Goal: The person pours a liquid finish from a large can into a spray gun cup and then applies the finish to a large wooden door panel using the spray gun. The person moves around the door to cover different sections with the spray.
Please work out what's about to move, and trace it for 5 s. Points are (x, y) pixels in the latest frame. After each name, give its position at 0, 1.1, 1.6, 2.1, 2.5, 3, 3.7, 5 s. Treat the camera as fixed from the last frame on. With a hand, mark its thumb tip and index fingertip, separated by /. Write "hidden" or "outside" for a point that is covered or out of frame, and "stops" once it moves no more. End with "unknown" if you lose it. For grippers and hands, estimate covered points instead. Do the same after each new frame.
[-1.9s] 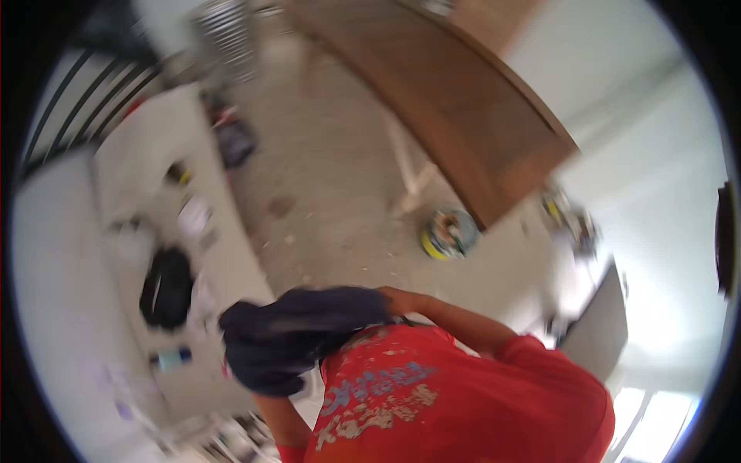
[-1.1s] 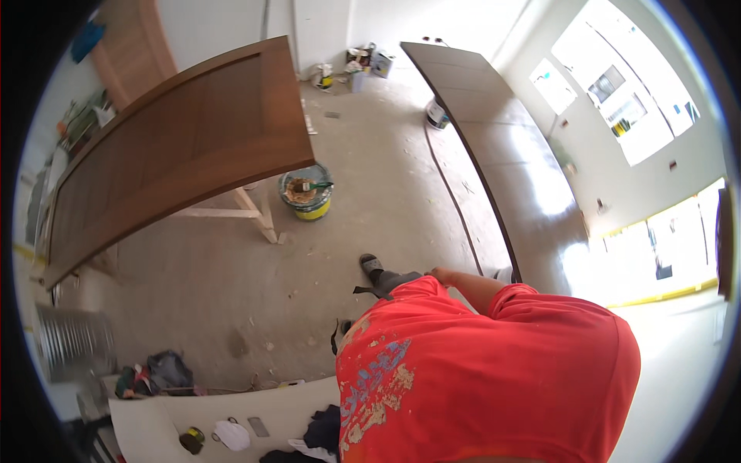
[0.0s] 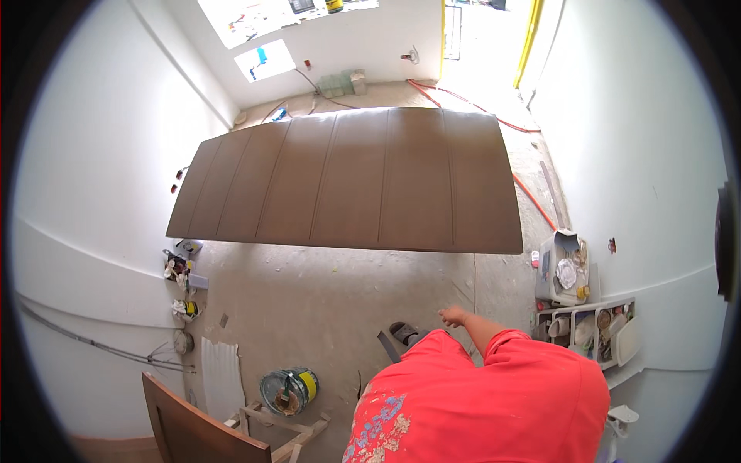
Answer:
left hand: (349, 414)/(352, 415) (369, 320)/(366, 320) (366, 402)/(369, 402) (336, 382)/(342, 384) (264, 356)/(271, 359) (254, 340)/(253, 346) (476, 283)/(472, 276) (524, 127)/(516, 132)
right hand: (436, 315)/(437, 317) (492, 339)/(490, 345) (219, 282)/(210, 285) (112, 351)/(87, 339) (252, 280)/(253, 273) (422, 353)/(420, 357) (505, 352)/(498, 354) (571, 155)/(569, 160)

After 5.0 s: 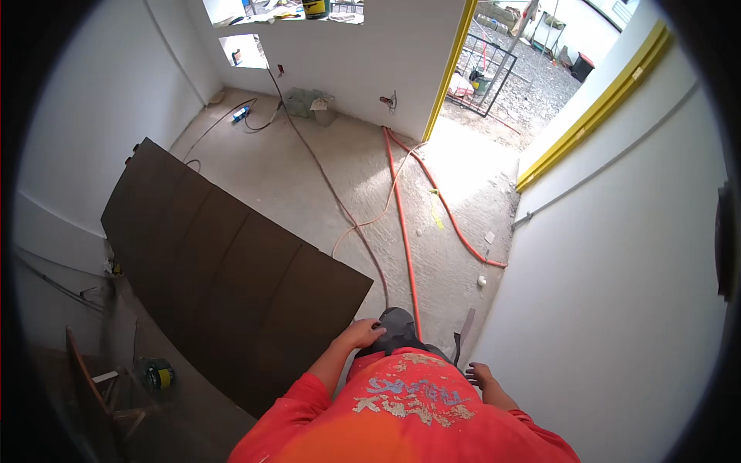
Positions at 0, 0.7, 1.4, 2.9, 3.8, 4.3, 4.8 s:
metal spray gun with cup: hidden (283, 111) (283, 111) (283, 111) (263, 110) (244, 63) (245, 49)
round silver spray cup lid: hidden hidden hidden (289, 94) (266, 97) (239, 32) (241, 19)
dark red air hose: (220, 118) (220, 118) (220, 118) (220, 118) (238, 93) (213, 59) (218, 40)
left hand: (384, 335)/(378, 327) (357, 150)/(350, 155) (260, 109)/(256, 119) (276, 107)/(271, 112) (264, 110)/(261, 114) (244, 62)/(244, 65) (246, 47)/(247, 50)
right hand: (473, 365)/(468, 365) (451, 165)/(452, 176) (324, 106)/(329, 108) (285, 98)/(308, 92) (287, 92)/(309, 85) (237, 45)/(241, 39) (239, 27)/(244, 23)

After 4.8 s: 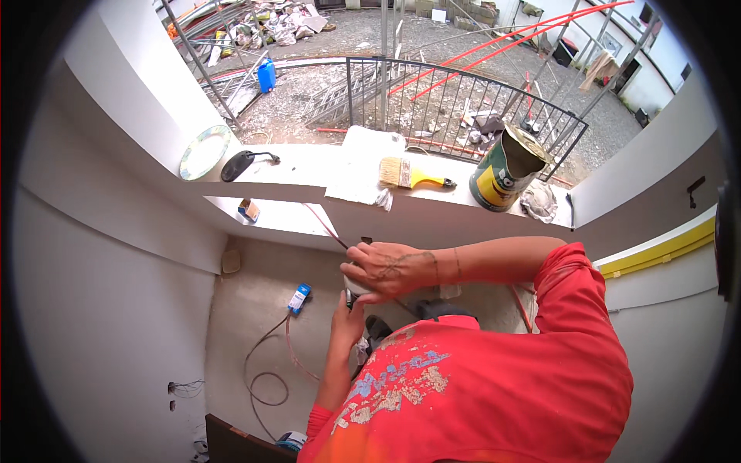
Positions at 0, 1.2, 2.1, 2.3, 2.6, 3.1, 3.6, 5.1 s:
metal spray gun with cup: (351, 296) (409, 265) (431, 260) (434, 256) (438, 253) (444, 234) (439, 241) (437, 245)
round silver spray cup lid: (357, 278) (363, 174) stops
green and yellow can with cut-open top: (507, 169) (505, 172) (497, 176) (492, 177) (500, 168) (499, 169) (492, 181) (487, 190)
dark red air hose: (285, 324) (300, 320) (322, 309) (324, 310) (321, 310) stops
left hand: (358, 298)/(355, 296) (414, 273)/(396, 267) (437, 264)/(416, 260) (435, 263)/(420, 256) (439, 262)/(418, 253) (444, 245)/(426, 237) (438, 253)/(424, 250) (437, 256)/(426, 257)
right hand: (361, 305)/(354, 270) (535, 171)/(561, 148) (539, 136)/(528, 134) (536, 138)/(524, 148) (546, 130)/(533, 138) (544, 138)/(537, 145) (535, 152)/(529, 152) (527, 171)/(526, 158)

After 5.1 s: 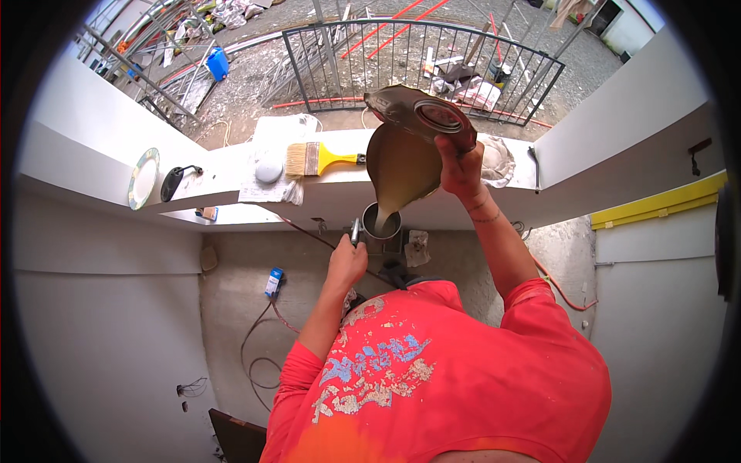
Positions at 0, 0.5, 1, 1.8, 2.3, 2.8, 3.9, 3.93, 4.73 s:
metal spray gun with cup: (362, 229) (363, 228) (366, 231) (370, 233) (373, 233) (373, 225) (300, 306) (298, 303) (293, 298)
green and yellow can with cut-open top: (405, 162) (406, 163) (409, 159) (412, 162) (411, 157) (434, 127) (432, 129) (433, 126) (406, 134)
dark red air hose: (264, 314) (267, 311) (274, 306) (279, 305) (279, 305) (277, 300) (259, 312) (257, 308) (242, 321)
left hand: (362, 243)/(353, 243) (363, 243)/(353, 244) (365, 245)/(352, 240) (372, 248)/(354, 243) (371, 247)/(358, 244) (373, 239)/(355, 234) (306, 306)/(305, 305) (305, 307)/(304, 306) (297, 309)/(292, 306)
right hand: (437, 136)/(435, 119) (437, 139)/(432, 122) (441, 135)/(438, 117) (440, 140)/(434, 123) (442, 126)/(438, 110) (488, 82)/(468, 97) (521, 64)/(504, 54) (518, 66)/(501, 57) (434, 99)/(442, 86)

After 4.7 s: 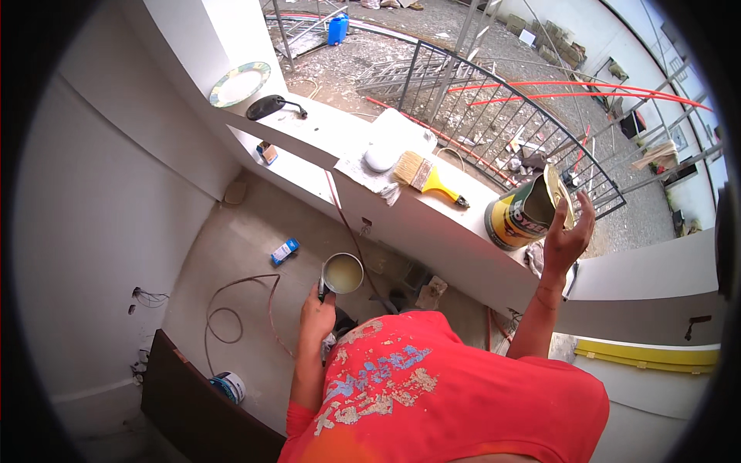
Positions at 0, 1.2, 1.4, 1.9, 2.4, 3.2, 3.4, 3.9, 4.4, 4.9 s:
metal spray gun with cup: (330, 282) (190, 294) (170, 286) (131, 268) (116, 272) (91, 324) (88, 336) (79, 367) (76, 395) (83, 423)
round silver spray cup lid: (379, 159) (158, 252) (134, 269) (111, 255) (93, 266) (86, 324) (81, 335) (72, 363) (68, 391) hidden
dark red air hose: (266, 275) (194, 354) (182, 342) (134, 297) (142, 291) (115, 284) (111, 302) (93, 343) (89, 371) (101, 403)
left hand: (330, 294)/(322, 288) (196, 305)/(200, 308) (172, 289)/(178, 294) (133, 267)/(140, 272) (118, 270)/(124, 277) (90, 318)/(99, 320) (83, 333)/(94, 333) (95, 366)/(106, 373) (145, 358)/(157, 356) (162, 354)/(168, 350)
right hand: (560, 200)/(568, 194) (160, 261)/(140, 247) (136, 274)/(120, 271) (110, 253)/(102, 260) (92, 258)/(84, 262) (105, 311)/(97, 319) (102, 329)/(93, 335) (85, 363)/(78, 368) (82, 393)/(75, 396) (88, 423)/(82, 424)

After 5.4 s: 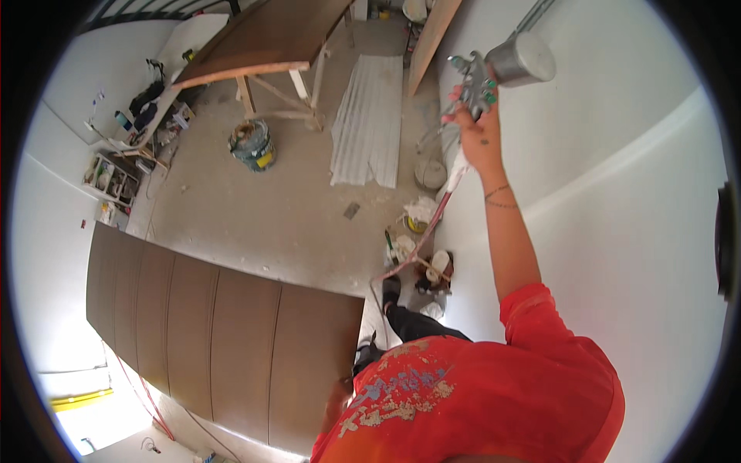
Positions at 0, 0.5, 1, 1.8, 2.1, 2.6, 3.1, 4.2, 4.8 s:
metal spray gun with cup: (479, 83) (400, 27) (340, 25) (269, 60) (277, 50) (313, 26) (382, 8) outside outside
round silver spray cup lid: (535, 56) outside outside (274, 29) (284, 21) outside outside outside outside
dark red air hose: (425, 237) (396, 158) (356, 116) (249, 106) (251, 93) hidden hidden outside (407, 9)
left hand: (355, 380)/(350, 377) (366, 321)/(363, 311) (328, 246)/(319, 249) (285, 36)/(272, 19) (293, 26)/(285, 13) (334, 2)/outside outside (385, 32)/(388, 35) (412, 3)/(418, 6)
right hand: (460, 107)/(483, 70) (386, 52)/(400, 17) (332, 48)/(339, 17) (263, 85)/(264, 73) (271, 73)/(273, 59) (307, 45)/(313, 27) (367, 15)/(372, 8) outside outside

